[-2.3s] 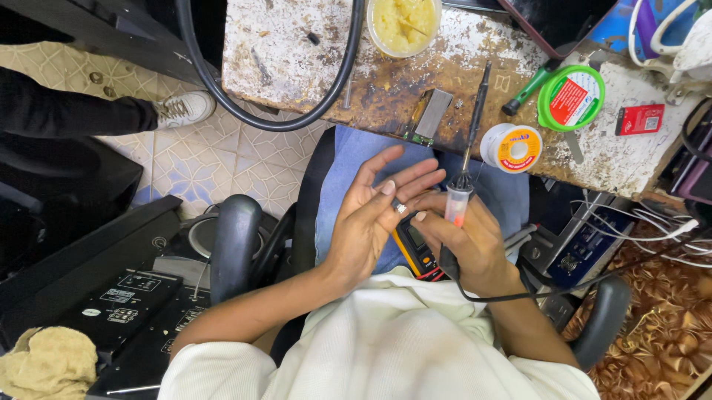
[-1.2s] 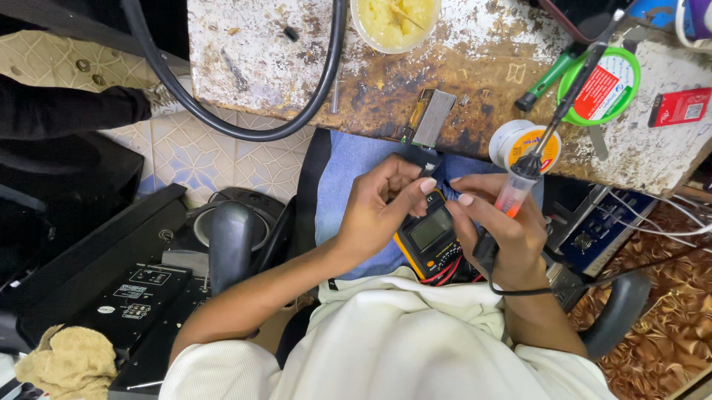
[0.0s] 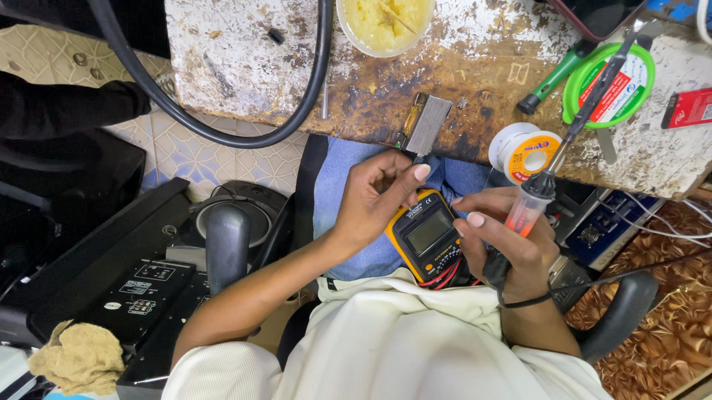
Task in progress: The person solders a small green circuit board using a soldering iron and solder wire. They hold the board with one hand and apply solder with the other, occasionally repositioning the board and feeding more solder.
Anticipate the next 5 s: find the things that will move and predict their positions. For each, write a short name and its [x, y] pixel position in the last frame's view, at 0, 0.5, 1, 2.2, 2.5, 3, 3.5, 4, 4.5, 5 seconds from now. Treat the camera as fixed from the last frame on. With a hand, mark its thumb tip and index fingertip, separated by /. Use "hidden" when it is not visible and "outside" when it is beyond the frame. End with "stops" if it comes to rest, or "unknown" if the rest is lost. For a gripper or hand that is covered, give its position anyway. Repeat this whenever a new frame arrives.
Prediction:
soldering iron: [530, 206] [530, 206] [531, 208] [535, 236] [519, 235] [515, 232] [515, 231] [521, 235] [514, 234] [511, 235]
left hand: [424, 170]/[421, 184] [424, 171]/[419, 185] [423, 171]/[420, 186] [423, 167]/[409, 193] stops
right hand: [453, 216]/[467, 212] [455, 217]/[467, 213] [455, 222]/[468, 217] [568, 273]/[562, 260] [546, 274]/[540, 258] [544, 268]/[535, 252] [544, 270]/[537, 253] [555, 275]/[545, 259] [540, 273]/[533, 257] [538, 274]/[530, 260]

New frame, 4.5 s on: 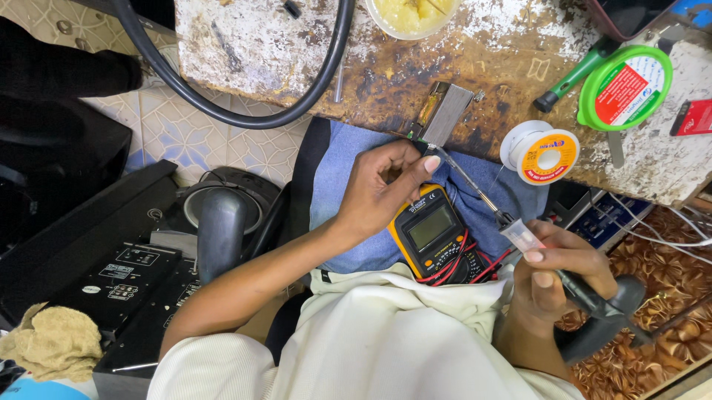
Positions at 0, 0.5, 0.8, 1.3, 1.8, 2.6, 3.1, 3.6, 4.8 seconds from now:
soldering iron: [518, 234] [516, 235] [516, 236] [516, 236] [516, 236] [517, 236] [572, 284] [586, 290] [587, 285]
right hand: [544, 274]/[535, 258] [542, 275]/[533, 261] [543, 275]/[532, 264] [541, 274]/[531, 262] [541, 276]/[532, 262] [541, 274]/[532, 261] [607, 329]/[594, 316] [632, 331]/[613, 320] [626, 325]/[608, 315]

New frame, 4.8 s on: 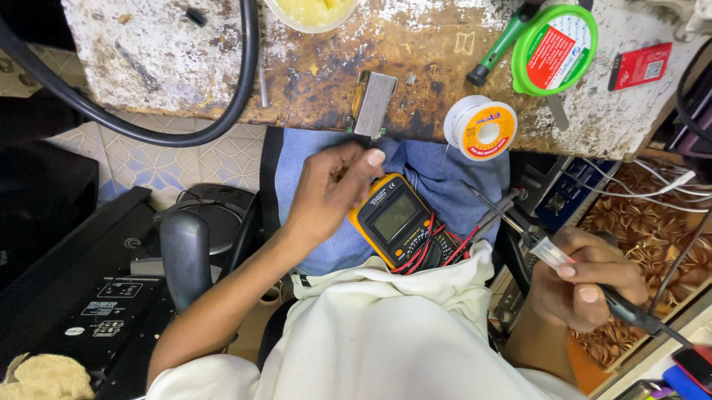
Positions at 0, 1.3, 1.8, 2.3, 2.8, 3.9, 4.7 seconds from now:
soldering iron: [547, 251] [572, 249] [559, 233] [557, 234] [556, 232] [556, 232] [569, 264]
solder wire spool with orange label: [482, 129] [497, 63] stops
left hand: [377, 154]/[379, 182] [462, 118]/[505, 79] [436, 207]/[423, 207] [337, 148]/[341, 187] [344, 144]/[342, 176] [350, 143]/[346, 176] [366, 158]/[377, 179]
right hand: [586, 285]/[571, 278] [610, 278]/[590, 275] [591, 261]/[576, 257] [587, 266]/[577, 258] [587, 265]/[579, 257] [589, 265]/[578, 257] [635, 333]/[618, 290]

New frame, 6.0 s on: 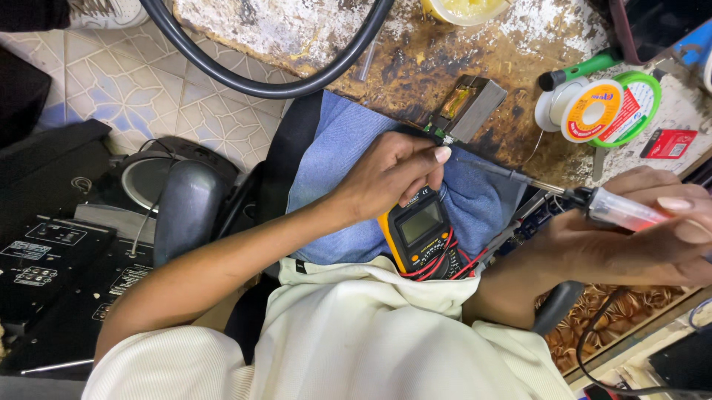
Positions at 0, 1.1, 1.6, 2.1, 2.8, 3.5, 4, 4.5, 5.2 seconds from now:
soldering iron: [606, 206] [578, 174] [577, 175] [577, 175] [573, 180] [666, 254] [555, 235] [531, 226] [531, 225]
right hand: [698, 219]/[669, 222] [654, 175]/[644, 177] [651, 171]/[649, 182] [655, 171]/[644, 182] [643, 170]/[656, 194] [701, 276]/[693, 291] [562, 267]/[565, 251] [535, 256]/[525, 235] [535, 253]/[531, 233]

